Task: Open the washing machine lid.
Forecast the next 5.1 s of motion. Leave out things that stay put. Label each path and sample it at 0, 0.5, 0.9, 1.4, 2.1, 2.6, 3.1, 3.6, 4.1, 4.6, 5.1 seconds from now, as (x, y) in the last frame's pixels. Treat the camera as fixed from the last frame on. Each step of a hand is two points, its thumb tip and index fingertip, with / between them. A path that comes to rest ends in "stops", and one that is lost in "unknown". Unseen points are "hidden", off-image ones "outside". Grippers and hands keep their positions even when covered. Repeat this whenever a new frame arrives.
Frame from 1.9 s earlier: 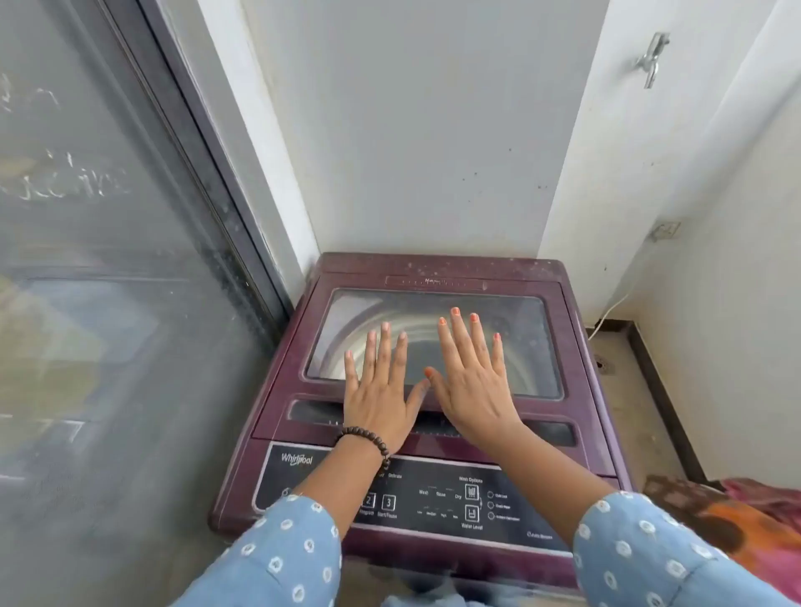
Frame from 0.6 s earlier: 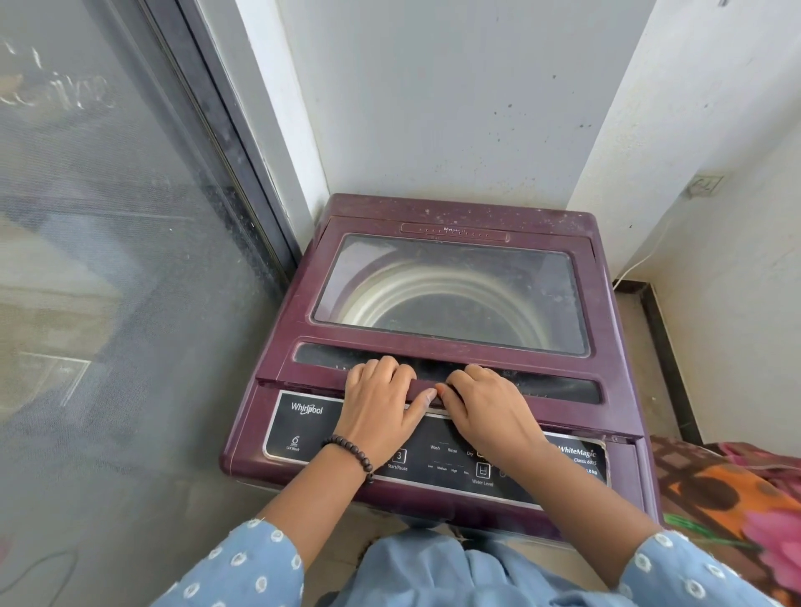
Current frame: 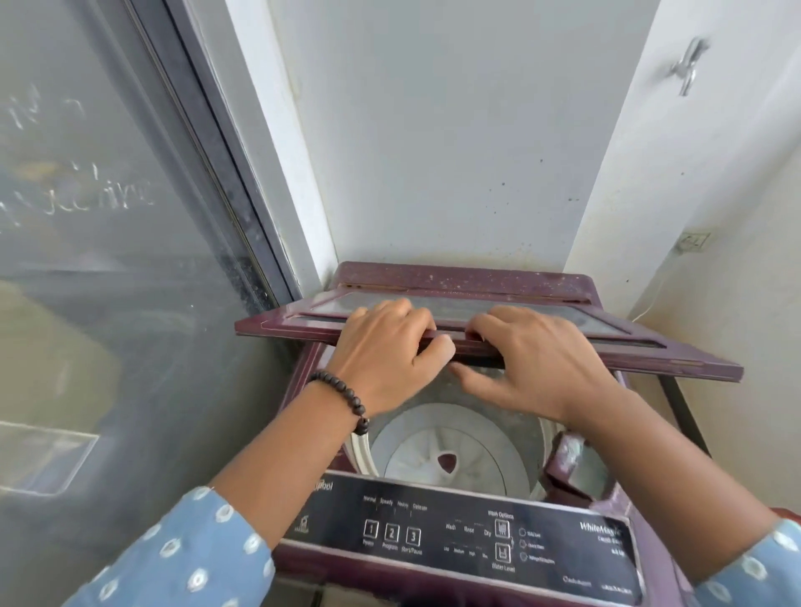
maroon washing machine lid with glass window: (469, 315) (487, 284) (466, 269) (467, 243) (465, 226) stops
left hand: (446, 329)/(428, 336) (467, 243)/(438, 233) (468, 192)/(440, 164) (474, 140)/(450, 82) (462, 132)/(448, 88) (462, 124)/(451, 89) (459, 129)/(445, 109) (462, 129)/(446, 106) (461, 114)/(440, 54) outside outside
right hand: (451, 363)/(479, 347) (453, 282)/(496, 268) (465, 239)/(495, 205) (473, 169)/(500, 120) (496, 157)/(502, 97) (491, 141)/(500, 81) (490, 150)/(498, 92) (489, 147)/(500, 93) (480, 112)/(503, 44) outside outside

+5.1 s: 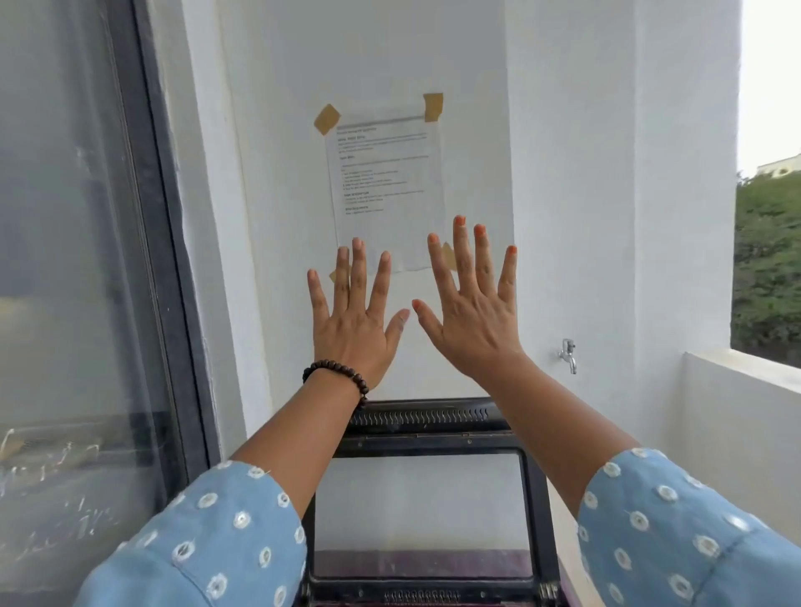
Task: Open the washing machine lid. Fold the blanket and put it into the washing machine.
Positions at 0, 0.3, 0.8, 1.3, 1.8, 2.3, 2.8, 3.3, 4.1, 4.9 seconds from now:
left hand: (403, 306)/(376, 251) (406, 281)/(380, 219) (410, 264)/(380, 201) (418, 340)/(394, 285) (450, 460)/(441, 438) (524, 597)/outside outside outside outside outside
right hand: (418, 298)/(440, 236) (421, 273)/(447, 203) (421, 257)/(449, 185) (421, 330)/(432, 270) (449, 431)/(456, 435) (534, 580)/(545, 596) outside outside outside outside

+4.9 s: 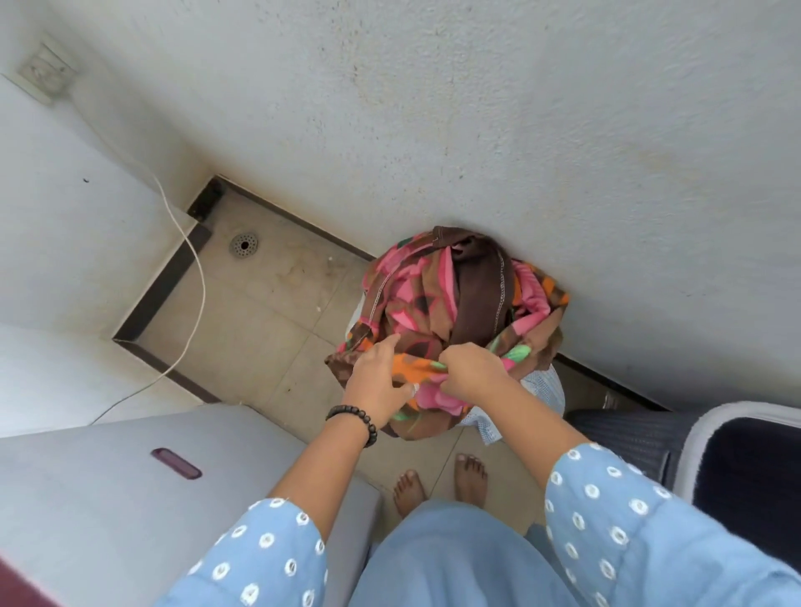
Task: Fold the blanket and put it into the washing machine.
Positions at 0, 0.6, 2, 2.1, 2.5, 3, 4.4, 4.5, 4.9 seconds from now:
brown, pink and orange floral blanket: (448, 328) (458, 341) (536, 488) (534, 470) (550, 489) (665, 398) (638, 483) (646, 451) (659, 394)
left hand: (418, 380)/(398, 330) (405, 411)/(398, 403) (377, 431)/(372, 441) (384, 442)/(384, 461) (648, 549)/(783, 432) (326, 437)/(347, 432) outside/(717, 457) (630, 457)/(606, 432) (529, 389)/(527, 408)
right hand: (446, 380)/(446, 378) (572, 356)/(535, 352) unknown

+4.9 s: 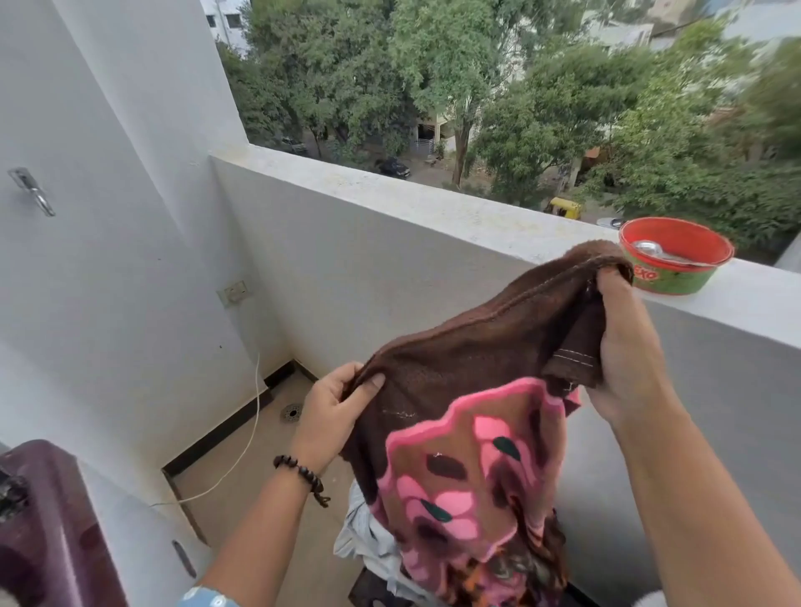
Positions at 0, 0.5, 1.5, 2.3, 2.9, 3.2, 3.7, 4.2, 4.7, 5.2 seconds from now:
brown, pink and orange floral blanket: (476, 444) (464, 470) (460, 476) (488, 430) (480, 455) (504, 410) (467, 442) (488, 426) (486, 408) (471, 462)
left hand: (386, 378)/(387, 386) (442, 353)/(435, 330) (450, 321)/(460, 298) (401, 319)/(421, 329) (443, 350)/(444, 339) (388, 413)/(394, 399) (440, 324)/(439, 305) (382, 377)/(389, 356) (352, 315)/(370, 303) (463, 384)/(461, 294)
right hand: (589, 266)/(564, 265) (453, 354)/(439, 352) (416, 377)/(421, 335) (528, 277)/(533, 240) (445, 328)/(455, 304) (533, 249)/(560, 212) (460, 353)/(462, 298) (486, 325)/(498, 288) (524, 314)/(532, 286) (428, 378)/(457, 240)

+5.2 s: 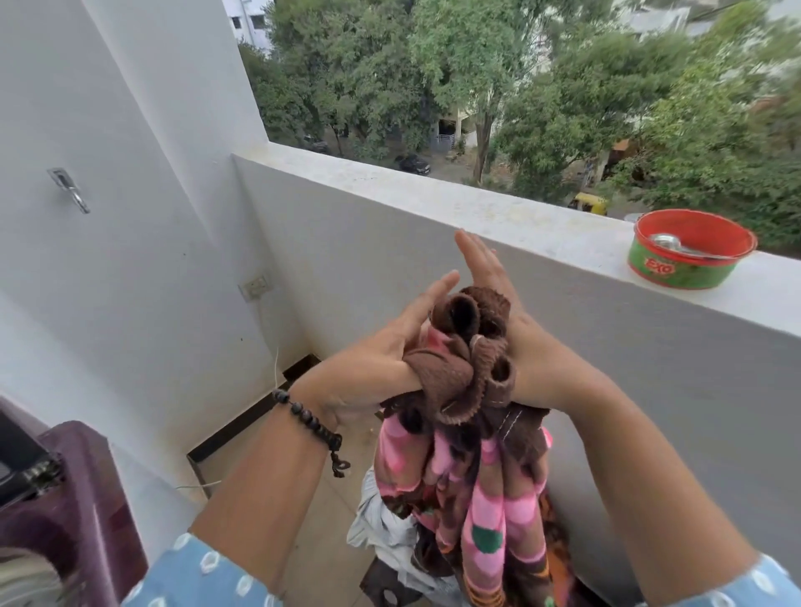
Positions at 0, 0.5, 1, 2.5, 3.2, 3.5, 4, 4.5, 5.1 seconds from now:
brown, pink and orange floral blanket: (469, 451) (450, 429) (433, 406) (441, 388) (397, 383) (423, 376) (382, 404) (387, 430) (290, 451)
left hand: (464, 374)/(465, 286) (383, 291)/(385, 276) (339, 371)/(340, 337) (361, 376)/(351, 311) (304, 261)/(283, 243) (315, 320)/(294, 286) (292, 308)/(277, 303) (231, 395)/(175, 293) (246, 386)/(264, 318)
right hand: (429, 367)/(459, 231) (412, 425)/(451, 286) (426, 351)/(429, 326) (459, 334)/(454, 284) (406, 432)/(413, 329) (470, 365)/(465, 303) (371, 435)/(405, 317) (394, 395)/(364, 310) (283, 409)/(304, 296)

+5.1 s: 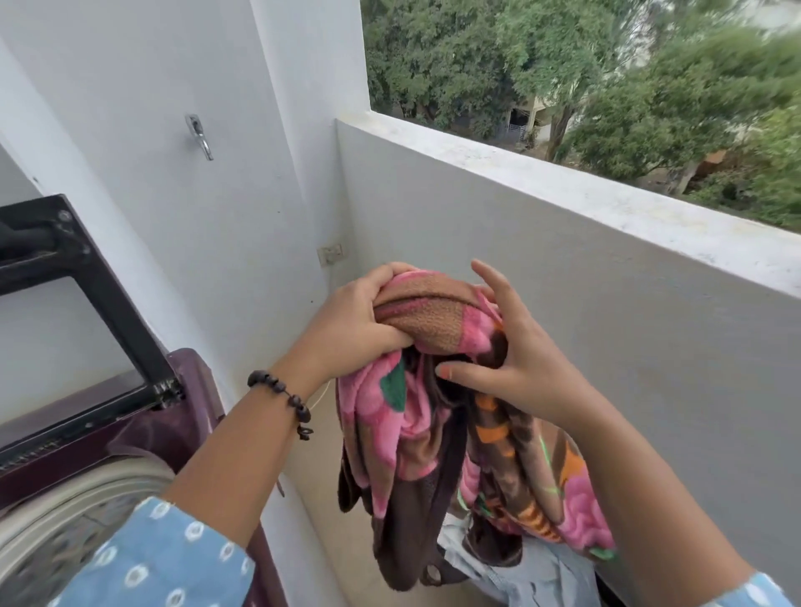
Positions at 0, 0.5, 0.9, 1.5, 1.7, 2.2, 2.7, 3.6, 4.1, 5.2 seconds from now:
brown, pink and orange floral blanket: (444, 413) (438, 354) (424, 353) (432, 387) (449, 375) (428, 366) (425, 344) (533, 405) (579, 389) (574, 352)
left hand: (410, 342)/(428, 278) (402, 268)/(397, 219) (408, 283)/(416, 221) (394, 381)/(404, 270) (409, 395)/(406, 331) (358, 288)/(367, 273) (380, 304)/(394, 284) (517, 344)/(505, 231) (499, 354)/(506, 257) (493, 350)/(437, 282)
right hand: (440, 371)/(471, 263) (389, 425)/(499, 299) (416, 424)/(491, 310) (440, 332)/(452, 265) (449, 306)/(471, 251) (424, 366)/(458, 280) (427, 359)/(459, 298) (539, 358)/(505, 257) (649, 310)/(636, 268) (607, 344)/(631, 254)

